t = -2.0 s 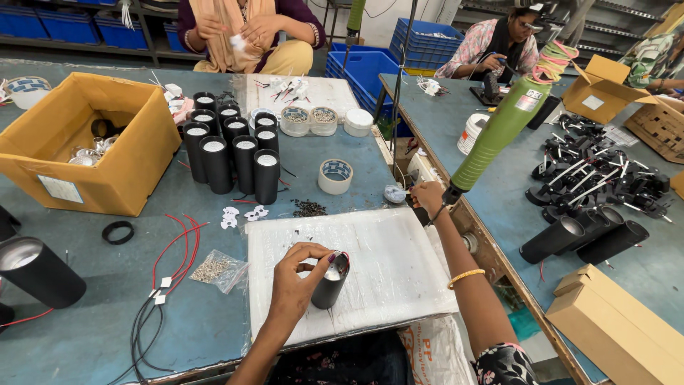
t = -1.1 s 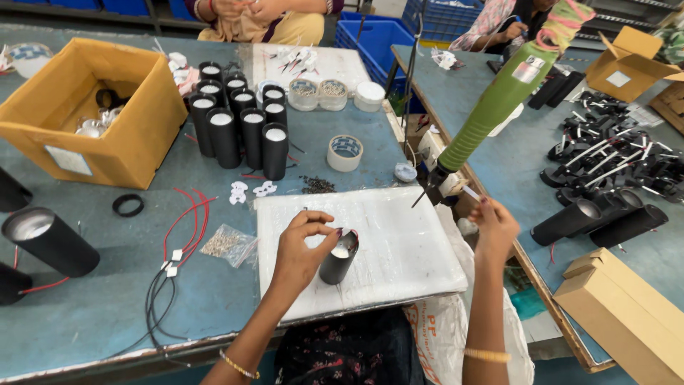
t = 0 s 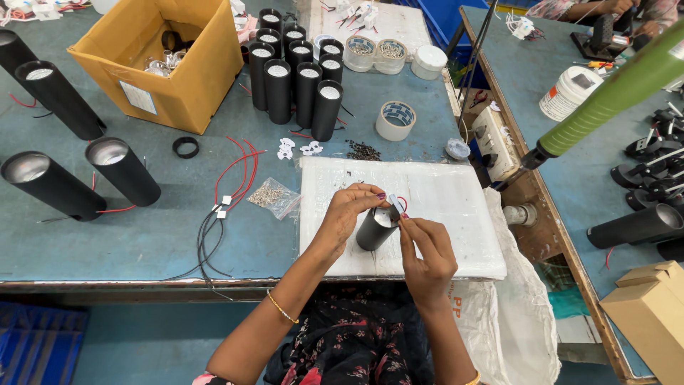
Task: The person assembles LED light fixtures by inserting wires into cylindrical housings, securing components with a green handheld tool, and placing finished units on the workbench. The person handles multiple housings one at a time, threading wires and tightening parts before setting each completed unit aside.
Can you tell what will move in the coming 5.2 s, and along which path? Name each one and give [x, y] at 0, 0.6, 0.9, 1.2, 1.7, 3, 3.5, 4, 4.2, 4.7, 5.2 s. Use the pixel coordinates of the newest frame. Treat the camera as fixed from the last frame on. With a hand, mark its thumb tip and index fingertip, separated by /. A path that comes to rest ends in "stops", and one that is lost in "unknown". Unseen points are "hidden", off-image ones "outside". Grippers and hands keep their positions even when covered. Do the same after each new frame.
small pale applicator strip: [398, 205] [392, 206] [394, 206] [401, 207] [441, 179] hidden hidden hidden hidden hidden hidden
LED chip with red and black wires: [390, 199] [387, 198] [388, 197] [390, 197] [392, 196] [393, 211] [391, 211] [393, 213] [389, 215] stops
left hand: [377, 198]/[386, 204] [376, 197]/[385, 206] [375, 195]/[385, 205] [377, 195]/[387, 204] [379, 198]/[385, 202] [383, 212]/[383, 204] [377, 213]/[376, 206] [380, 213]/[379, 207] [371, 213]/[372, 211] [384, 214]/[382, 206] [382, 217]/[381, 208]
right hand: [403, 225]/[406, 217] [403, 232]/[402, 218] [406, 233]/[405, 221] [417, 227]/[418, 216] [460, 187]/[457, 181] [409, 216]/[408, 210] [406, 215]/[407, 211] [411, 220]/[407, 216] [406, 221]/[403, 218] [402, 221]/[398, 216] [367, 257]/[382, 206]

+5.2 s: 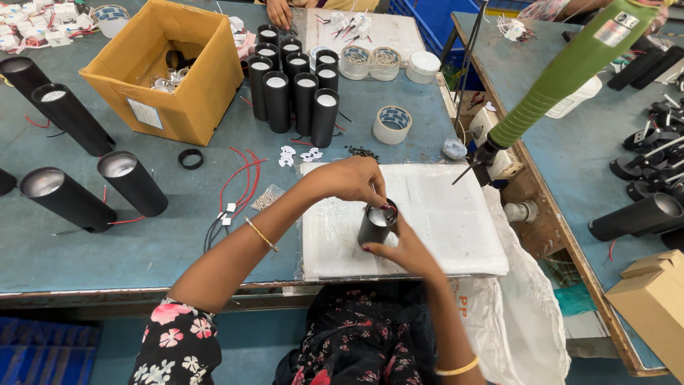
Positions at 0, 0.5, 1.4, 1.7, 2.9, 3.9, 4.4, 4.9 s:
black cylindrical housing: [376, 225] [389, 251] [398, 263] [404, 267] [416, 276] stops
LED chip with red and black wires: [386, 209] [386, 245] hidden hidden hidden hidden hidden hidden
left hand: [380, 209]/[379, 201] [382, 247]/[386, 239] [372, 268]/[379, 260] [377, 266]/[385, 257] [384, 273]/[395, 262] [398, 272]/[413, 266] [392, 276]/[415, 271] [391, 272]/[402, 266]
right hand: [367, 248]/[380, 199] [372, 267]/[387, 228] [378, 278]/[392, 236] [381, 276]/[397, 235] [384, 277]/[397, 243] [383, 280]/[394, 253] [385, 283]/[393, 261] [387, 281]/[397, 254]

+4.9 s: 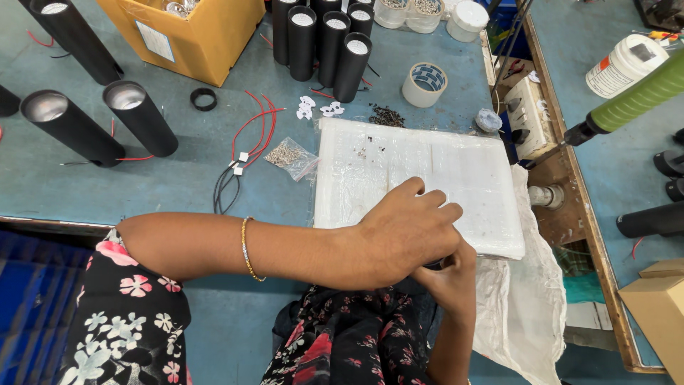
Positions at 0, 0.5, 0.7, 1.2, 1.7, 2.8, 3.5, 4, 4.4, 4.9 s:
black cylindrical housing: [434, 260] [440, 261] [456, 266] [454, 278] [458, 271] [461, 275] [466, 274] [468, 268] [451, 267] [463, 277]
left hand: [416, 253]/[430, 248] [414, 269]/[426, 257] [433, 319]/[446, 257] [428, 289]/[430, 265] [437, 285]/[449, 261] [439, 273]/[455, 261] [438, 275]/[453, 270] [448, 309]/[466, 263] [440, 288]/[454, 257] [444, 289]/[453, 268]
right hand: [406, 258]/[420, 231] [408, 270]/[431, 229] [421, 275]/[450, 229] [425, 269]/[446, 232] [427, 274]/[450, 233] [426, 266]/[456, 235] [428, 267]/[458, 235] [432, 274]/[458, 234] [428, 269]/[450, 232] [424, 289]/[459, 238]

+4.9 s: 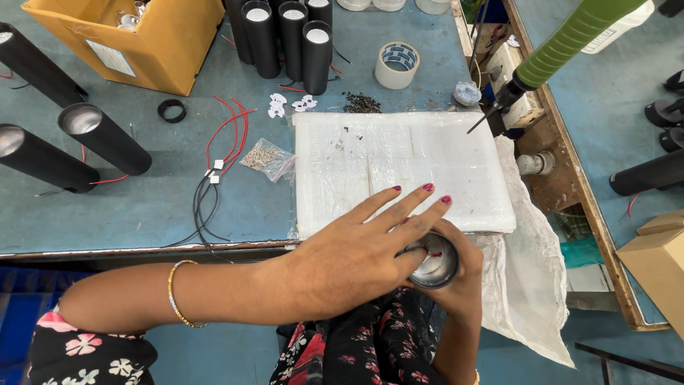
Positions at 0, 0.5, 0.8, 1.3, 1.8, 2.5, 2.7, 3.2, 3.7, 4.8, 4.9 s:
black cylindrical housing: [431, 259] [428, 254] [408, 245] [406, 245] [411, 249] [412, 247] [426, 253] [420, 229] [401, 208] [409, 213] [410, 212]
LED chip with red and black wires: hidden hidden hidden hidden hidden [410, 240] [425, 245] [422, 230] [401, 208] hidden hidden
left hand: [400, 275]/[409, 252] [395, 281]/[407, 253] [396, 278]/[404, 239] [386, 272]/[394, 239] [389, 274]/[404, 242] [394, 254]/[397, 244] [403, 280]/[407, 242] [374, 217]/[377, 195] [370, 216]/[384, 171] [405, 207]/[405, 204] [405, 207]/[404, 204]
right hand: [393, 276]/[424, 220] [394, 264]/[420, 215] [383, 258]/[402, 213] [380, 257]/[399, 211] [385, 260]/[403, 215] [388, 262]/[409, 215] [394, 265]/[414, 220] [392, 246]/[409, 205] [379, 223]/[391, 187] [384, 220]/[397, 191] [384, 220]/[397, 192]

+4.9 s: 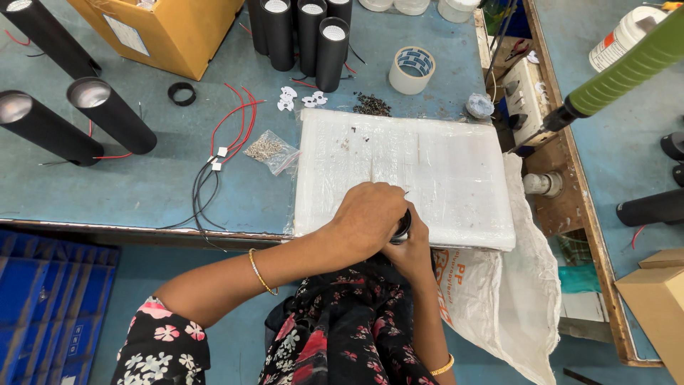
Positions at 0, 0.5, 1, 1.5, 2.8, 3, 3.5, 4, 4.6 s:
black cylindrical housing: [399, 226] [397, 225] [396, 224] [389, 219] [390, 221] [389, 222] [375, 221] stops
left hand: [393, 221]/[393, 217] [391, 220]/[393, 217] [387, 220]/[385, 215] [375, 253]/[381, 216] [381, 247]/[394, 192] [378, 244]/[393, 204] [375, 244]/[385, 207] [373, 243]/[382, 206] [373, 244]/[379, 211]
right hand: [372, 231]/[389, 204] [371, 230]/[388, 205] [370, 231]/[387, 206] [369, 231]/[387, 197] [381, 240]/[391, 198] [406, 220]/[404, 206] [378, 214]/[377, 212] stops

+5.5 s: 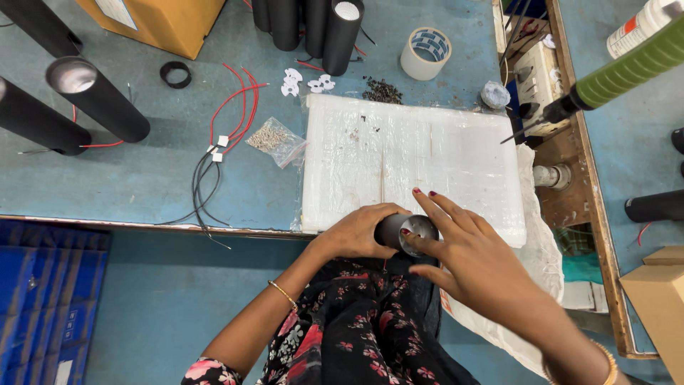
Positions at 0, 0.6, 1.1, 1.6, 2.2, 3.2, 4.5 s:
black cylindrical housing: [404, 233] [399, 223] [395, 223] [380, 222] [381, 219] [395, 239] [401, 249]
LED chip with red and black wires: [408, 235] [401, 223] [396, 223] hidden hidden hidden hidden
white plastic LED holder: [326, 81] [322, 83] [340, 69] [380, 215] [382, 223] [395, 240] hidden
left hand: [393, 257]/[408, 217] [391, 248]/[397, 216] [382, 245]/[394, 210] [371, 241]/[386, 206] [373, 240]/[381, 205] [385, 267]/[388, 248] [394, 246]/[402, 240]
right hand: [413, 280]/[405, 239] [334, 90]/[321, 78] [350, 67]/[348, 59] [391, 210]/[383, 201] [404, 223]/[408, 186] [374, 252]/[385, 214] [373, 254]/[384, 224]

